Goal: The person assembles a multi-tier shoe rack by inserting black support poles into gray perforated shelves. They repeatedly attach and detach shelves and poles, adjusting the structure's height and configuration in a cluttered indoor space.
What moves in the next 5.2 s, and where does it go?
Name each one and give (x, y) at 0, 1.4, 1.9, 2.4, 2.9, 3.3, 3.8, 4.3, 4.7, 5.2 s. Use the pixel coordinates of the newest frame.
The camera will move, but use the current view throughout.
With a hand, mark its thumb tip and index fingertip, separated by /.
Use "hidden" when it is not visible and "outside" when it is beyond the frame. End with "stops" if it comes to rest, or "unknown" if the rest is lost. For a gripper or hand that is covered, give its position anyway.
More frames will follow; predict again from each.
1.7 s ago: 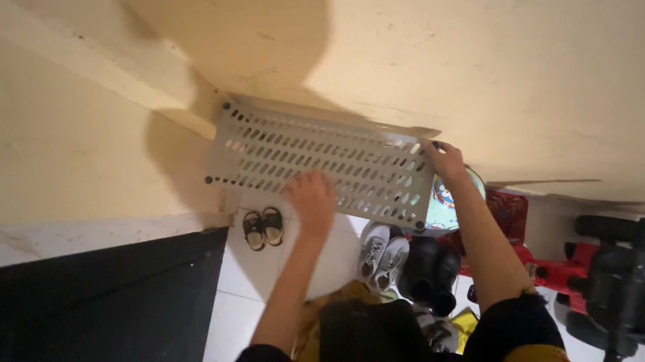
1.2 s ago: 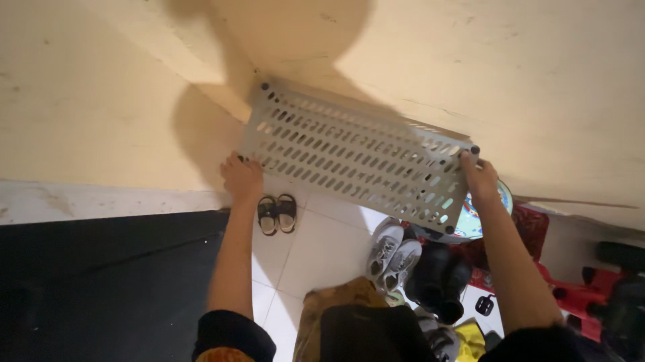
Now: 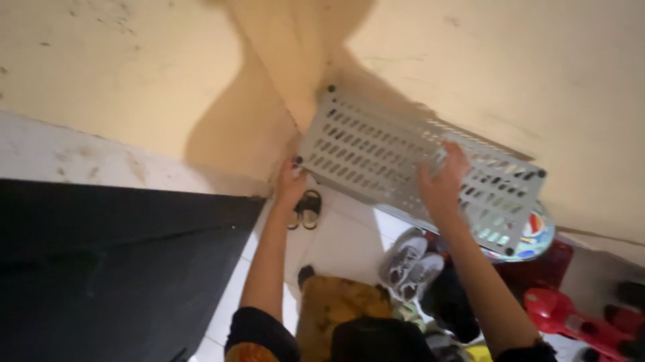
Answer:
gray perforated shelf: (415, 171) (405, 161) (418, 187) (416, 205) (418, 206) (418, 205) (412, 184) (401, 194) (398, 198) (395, 195)
left hand: (302, 173)/(295, 159) (297, 166)/(297, 161) (298, 187)/(298, 176) (316, 122)/(325, 132) (329, 120)/(331, 124) (328, 118)/(332, 123) (308, 111)/(315, 127) (318, 127)/(306, 113) (498, 296)/(532, 264) (508, 280)/(509, 277)
right hand: (423, 165)/(445, 145) (273, 144)/(279, 140) (307, 118)/(329, 103) (305, 132)/(325, 120) (309, 131)/(325, 125) (309, 131)/(325, 118) (450, 165)/(470, 163) (527, 233)/(514, 236) (485, 271)/(470, 274) (479, 262)/(471, 262)

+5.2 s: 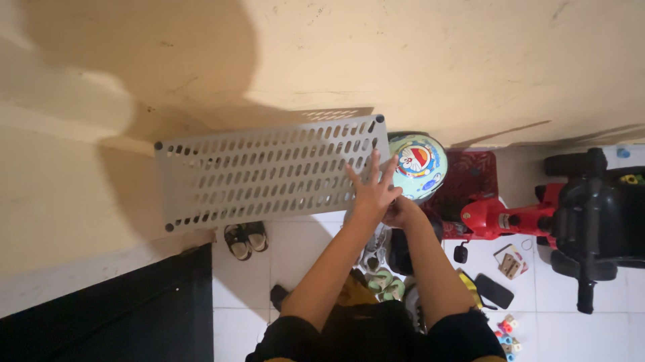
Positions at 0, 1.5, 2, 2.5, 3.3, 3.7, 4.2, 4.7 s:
left hand: (392, 194)/(392, 191) (389, 192)/(393, 160) (385, 133)/(362, 117) (385, 131)/(366, 122) (399, 198)/(393, 169) (389, 193)/(392, 187) (384, 196)/(385, 192) (387, 194)/(388, 188)
right hand: (386, 188)/(379, 193) (396, 157)/(395, 159) (381, 142)/(376, 118) (368, 140)/(368, 122) (372, 196)/(370, 189) (371, 188)/(381, 170) (377, 187)/(385, 163) (378, 187)/(384, 163)

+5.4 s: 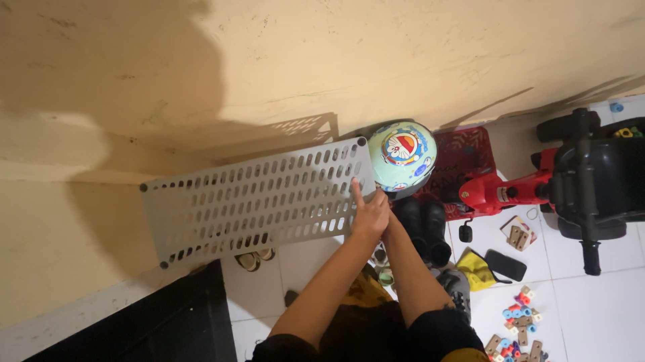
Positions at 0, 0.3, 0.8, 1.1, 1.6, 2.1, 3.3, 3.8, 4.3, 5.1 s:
gray perforated shelf: (260, 203) (262, 203) (261, 205) (263, 201) (259, 184) (248, 177) (242, 177) (241, 182) (255, 225) outside
left hand: (387, 204)/(384, 200) (385, 208)/(384, 205) (386, 213)/(386, 210) (395, 209)/(393, 208) (374, 195)/(375, 188) (377, 195)/(378, 182) (150, 227)/(138, 220) (136, 236)/(132, 224) (84, 245)/(135, 236) (193, 326)/(209, 291)
right hand: (363, 195)/(376, 188) (364, 195)/(376, 188) (364, 196)/(375, 188) (370, 194)/(381, 185) (363, 203)/(363, 190) (374, 149)/(358, 158) (357, 149)/(355, 147) (386, 151)/(367, 146) (438, 191)/(418, 168) outside/(519, 326)

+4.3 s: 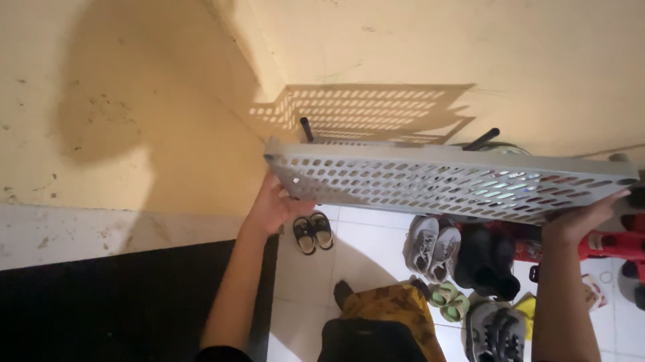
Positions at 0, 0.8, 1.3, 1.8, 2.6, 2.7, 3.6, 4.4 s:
gray perforated shelf: (443, 183) (503, 323) outside outside (395, 292) (377, 287) (343, 265) (352, 274)
left hand: (267, 168)/(291, 175) (342, 263)/(351, 238) (433, 338)/(439, 323) (422, 328)/(418, 302) (320, 305)/(316, 300) (312, 304)/(308, 299) (295, 295)/(292, 293) (313, 261)/(309, 256)
right hand: (623, 193)/(593, 171) outside outside outside (474, 313)/(473, 306) (448, 299)/(448, 295) (394, 268)/(397, 265) (423, 247)/(423, 239)

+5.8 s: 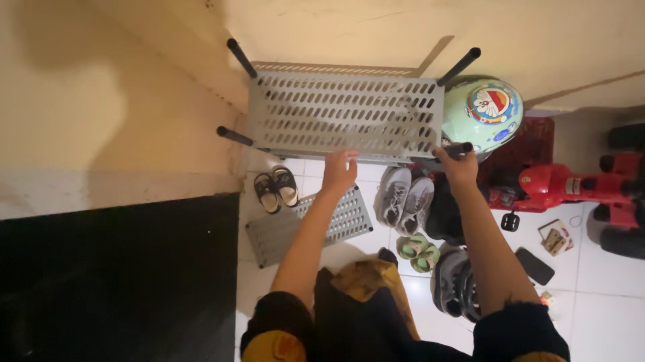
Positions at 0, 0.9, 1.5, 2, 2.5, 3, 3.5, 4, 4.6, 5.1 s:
black support pole: (456, 151) (433, 155) (433, 151) (432, 150) (444, 151) (466, 142) (463, 120) (461, 105) (462, 104) (458, 75)
left hand: (353, 161)/(355, 154) (386, 155)/(382, 131) (386, 153)/(382, 129) (386, 155)/(381, 131) (395, 155)/(390, 127) (411, 145)/(415, 112) (411, 145)/(415, 111) (415, 134)/(411, 104) stops
right hand: (436, 151)/(448, 147) (418, 154)/(419, 150) (419, 135)/(416, 140) (416, 143)/(413, 150) (439, 127)/(425, 139) (435, 131)/(436, 147) (437, 129)/(438, 134) (432, 121)/(443, 136) (439, 113)/(436, 129) (453, 89)/(443, 103)

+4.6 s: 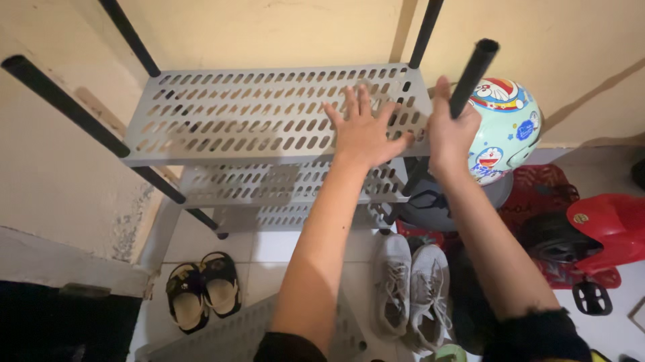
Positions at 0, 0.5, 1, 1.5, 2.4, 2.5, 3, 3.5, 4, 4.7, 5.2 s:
black support pole: (462, 93) (446, 55) (350, 91) (355, 94) (359, 95) (359, 95) (358, 96) (287, 129) (259, 306) (287, 342) outside
black support pole: (425, 32) (425, 32) (425, 32) (435, 4) (437, 1) (438, 6) (436, 1) (363, 59) (279, 272) (306, 326) outside
left hand: (410, 139)/(392, 104) (408, 132)/(391, 103) (345, 78)/(360, 81) (365, 84)/(365, 99) (373, 97)/(364, 103) (373, 97)/(363, 103) (375, 94)/(365, 98) (294, 110)/(323, 106) (264, 289)/(277, 292) (295, 335)/(281, 325) (228, 272)/(223, 273)
right hand: (440, 80)/(441, 114) (450, 29)/(441, 60) (369, 106)/(353, 74) (418, 23)/(430, 24) (411, 32)/(430, 33) (413, 38)/(428, 41) (413, 23)/outside (356, 73)/(381, 35) (281, 291)/(290, 273) (310, 346)/(306, 320) (250, 281)/(249, 261)

